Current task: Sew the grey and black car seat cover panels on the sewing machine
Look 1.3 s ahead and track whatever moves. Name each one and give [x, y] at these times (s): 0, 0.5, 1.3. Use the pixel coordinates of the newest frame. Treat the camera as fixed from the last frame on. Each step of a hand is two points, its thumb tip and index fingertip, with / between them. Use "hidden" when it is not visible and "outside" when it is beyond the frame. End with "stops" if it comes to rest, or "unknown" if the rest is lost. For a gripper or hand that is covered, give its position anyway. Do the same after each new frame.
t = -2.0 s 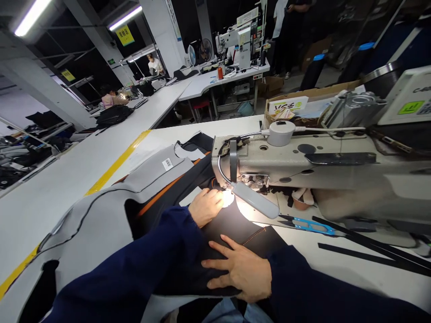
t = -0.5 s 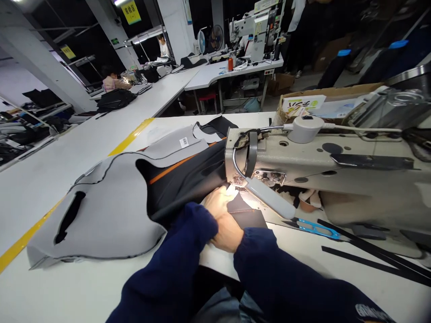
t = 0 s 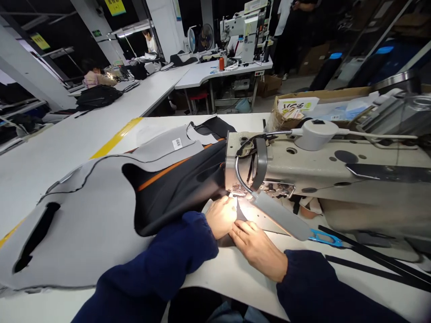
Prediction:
left hand: [233, 215]/[231, 215] [236, 210]/[231, 212] [237, 206]/[234, 208]
right hand: [236, 239]/[228, 232] [225, 231]/[218, 220] [240, 239]/[230, 224]

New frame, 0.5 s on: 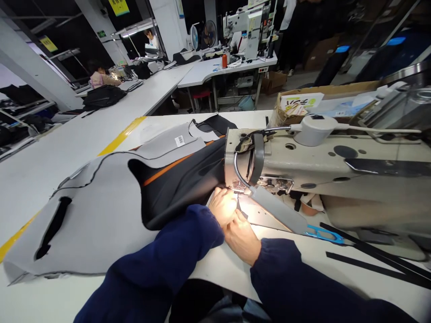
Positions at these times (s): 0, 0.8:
right hand: [226, 226]/[219, 216] [240, 234]/[230, 219]

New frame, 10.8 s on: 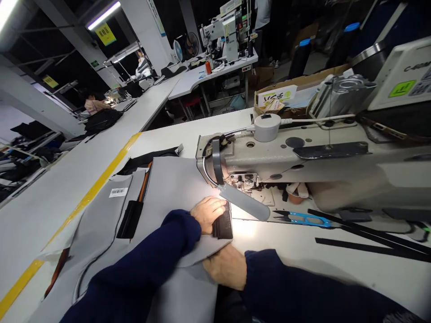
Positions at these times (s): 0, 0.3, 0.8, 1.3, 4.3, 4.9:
grey and black car seat cover: [145, 224] [140, 232] [148, 224] [146, 215] [147, 241] [165, 229]
left hand: [221, 223]/[224, 212] [224, 213]/[223, 207] [215, 199]/[222, 198] [206, 219]/[223, 213] [200, 271]/[195, 247] [192, 215]/[197, 213]
right hand: [204, 258]/[193, 254] [208, 248]/[198, 247] [223, 250]/[210, 232] [208, 239]/[198, 227] unknown

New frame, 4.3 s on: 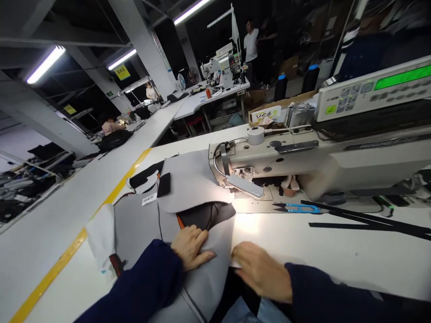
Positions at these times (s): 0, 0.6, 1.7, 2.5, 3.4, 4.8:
grey and black car seat cover: [168, 229] [181, 220] [179, 215] [178, 213] [179, 211] [175, 214]
left hand: [214, 252]/[207, 236] [203, 211]/[207, 210] [222, 196]/[216, 191] [223, 200]/[223, 200] [228, 198]/[227, 199] [220, 206]/[221, 204]

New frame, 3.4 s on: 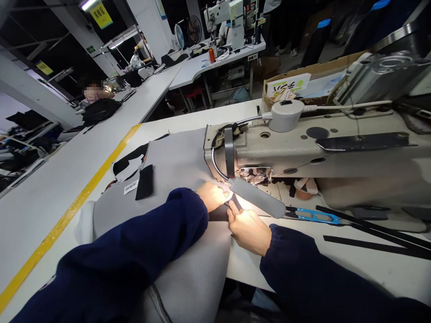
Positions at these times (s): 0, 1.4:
left hand: [226, 196]/[225, 196] [215, 207]/[217, 202]
right hand: [236, 225]/[230, 211] [231, 215]/[227, 210]

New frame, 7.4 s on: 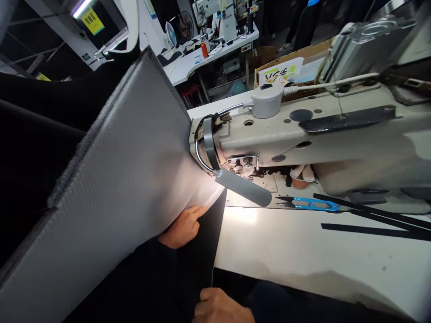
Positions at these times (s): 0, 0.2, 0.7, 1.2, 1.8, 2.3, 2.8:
grey and black car seat cover: [111, 193] [110, 202] [104, 205] [104, 213] [107, 211] [116, 205] [115, 201]
left hand: [193, 222]/[209, 210] [198, 226]/[214, 213] [193, 227]/[210, 211] [214, 236]/[223, 223] [220, 219]/[228, 211] unknown
right hand: outside [192, 307]/[199, 303] [199, 302]/[210, 303] [209, 293]/[217, 296] [212, 267]/[213, 267] [211, 233]/[214, 235] [221, 281]/[213, 272]

